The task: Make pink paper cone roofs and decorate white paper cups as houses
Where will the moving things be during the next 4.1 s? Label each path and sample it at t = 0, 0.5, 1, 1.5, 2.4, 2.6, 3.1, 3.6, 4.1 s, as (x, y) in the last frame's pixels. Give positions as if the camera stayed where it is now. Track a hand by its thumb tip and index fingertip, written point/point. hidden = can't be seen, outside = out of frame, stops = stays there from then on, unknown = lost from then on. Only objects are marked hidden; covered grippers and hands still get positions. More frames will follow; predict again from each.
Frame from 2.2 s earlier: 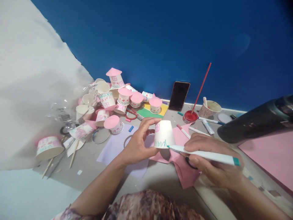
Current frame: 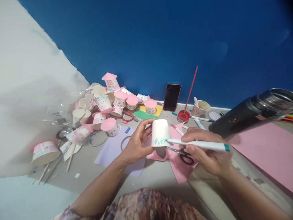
white marker with green end: (198, 144) (202, 145) (203, 145) (204, 141) (202, 144) (203, 146) (183, 124) (176, 128) (185, 150)
left hand: (160, 147)/(155, 122) (161, 145)/(155, 122) (161, 145)/(154, 121) (162, 146)/(155, 121) (163, 147)/(155, 122) (162, 146)/(154, 121) (164, 152)/(157, 122) (160, 154)/(158, 121) (157, 149)/(159, 123)
right hand: (186, 146)/(182, 145) (189, 147)/(185, 145) (190, 147)/(186, 145) (189, 141)/(187, 138) (188, 146)/(185, 143) (190, 146)/(186, 145) (170, 143)/(174, 119) (168, 151)/(167, 123) (177, 152)/(168, 150)

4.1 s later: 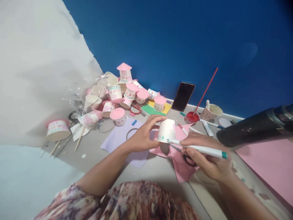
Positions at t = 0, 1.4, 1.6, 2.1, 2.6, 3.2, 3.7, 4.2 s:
white paper cup with house drawing: (167, 131) (169, 130) (169, 130) (170, 128) (169, 128) (169, 129) (169, 127) (172, 135)
white marker with green end: (197, 149) (206, 147) (207, 145) (211, 145) (215, 144) (214, 147) (220, 134) (183, 124)
left hand: (164, 144)/(170, 119) (167, 143)/(167, 118) (167, 143)/(166, 117) (168, 141)/(166, 117) (169, 140)/(165, 116) (169, 142)/(166, 118) (167, 139)/(164, 117) (169, 149)/(169, 116)
right hand: (187, 150)/(180, 146) (195, 148)/(189, 146) (197, 148)/(191, 145) (200, 147)/(193, 145) (203, 145)/(196, 142) (204, 146)/(196, 144) (207, 132)/(202, 127) (175, 150)/(177, 119)

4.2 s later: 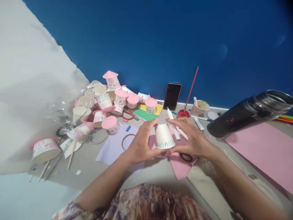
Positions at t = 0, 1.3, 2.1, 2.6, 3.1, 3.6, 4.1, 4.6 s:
white paper cup with house drawing: (164, 136) (156, 136) (150, 136) (149, 141) (149, 141) (151, 140) (160, 135) (179, 133)
white marker with green end: (174, 124) (173, 124) (185, 145) (185, 147) (184, 149) (189, 144) (194, 132) (203, 121)
left hand: (164, 150)/(158, 119) (162, 148)/(159, 121) (155, 144)/(157, 123) (157, 145)/(159, 124) (158, 146)/(159, 125) (159, 146)/(159, 124) (160, 138)/(160, 124) (174, 138)/(181, 128)
right hand: (169, 150)/(167, 121) (168, 147)/(167, 121) (178, 145)/(174, 144) (176, 147)/(171, 146) (176, 149)/(170, 149) (180, 144)/(176, 144) (185, 131)/(182, 128) (195, 118)/(191, 117)

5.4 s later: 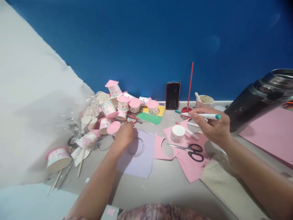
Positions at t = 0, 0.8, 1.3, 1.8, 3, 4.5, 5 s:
white paper cup with house drawing: (178, 134) (178, 134) (178, 134) (178, 134) (174, 125) (160, 126) (160, 127)
white marker with green end: (201, 116) (180, 141) (179, 143) (190, 119) (203, 136) hidden hidden
blue marker cap: hidden (154, 138) (158, 140) (167, 121) (196, 131) hidden hidden
white marker with pink end: (189, 132) (189, 132) (189, 132) (189, 132) (189, 132) (187, 125) (186, 129)
pink marker cap: (178, 123) (178, 123) (178, 123) (178, 123) (178, 123) (181, 120) (182, 118)
left hand: (135, 130)/(137, 130) (153, 134)/(154, 133) (158, 137)/(157, 138) (158, 129)/(158, 125) (167, 133)/(167, 115) (160, 134)/(154, 118) (160, 135)/(154, 119)
right hand: (192, 114)/(189, 117) (177, 142)/(173, 141) (172, 143)/(170, 142) (190, 121)/(186, 119) (207, 139)/(204, 137) (187, 126)/(188, 127) (187, 128)/(185, 120)

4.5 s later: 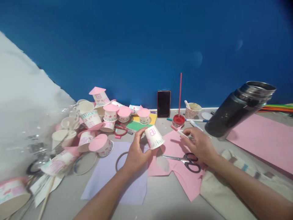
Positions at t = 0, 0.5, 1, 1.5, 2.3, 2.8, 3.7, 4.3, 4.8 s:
white marker with pink end: (182, 134) (182, 139) (179, 145) (190, 167) (188, 158) (191, 167) (204, 145) (202, 142) (198, 140)
pink marker cap: (174, 128) (176, 126) (175, 127) (173, 161) (168, 160) (172, 167) (169, 163) (168, 160) (168, 160)
left hand: (155, 146)/(147, 128) (154, 147)/(147, 129) (150, 145)/(152, 133) (167, 169)/(170, 156) (169, 160)/(166, 173) (172, 161)/(170, 181) (174, 169)/(170, 171) (167, 161)/(167, 154) (150, 143)/(146, 127)
right hand: (181, 134)/(182, 135) (182, 136)/(179, 128) (181, 148)/(174, 142) (185, 171)/(180, 171) (179, 155)/(175, 159) (181, 162)/(178, 165) (196, 132)/(199, 142) (188, 140)/(183, 139) (186, 135)/(178, 139)

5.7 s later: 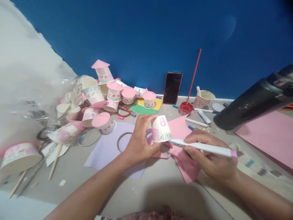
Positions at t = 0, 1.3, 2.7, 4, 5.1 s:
white paper cup with house drawing: (161, 129) (162, 133) (165, 130) stops
left hand: (159, 138)/(159, 117) (167, 144)/(162, 121) (165, 144)/(159, 120) stops
right hand: (185, 147)/(184, 147) (183, 148)/(182, 152) (189, 145)/(187, 148) (186, 145)/(184, 154) (191, 142)/(190, 146)

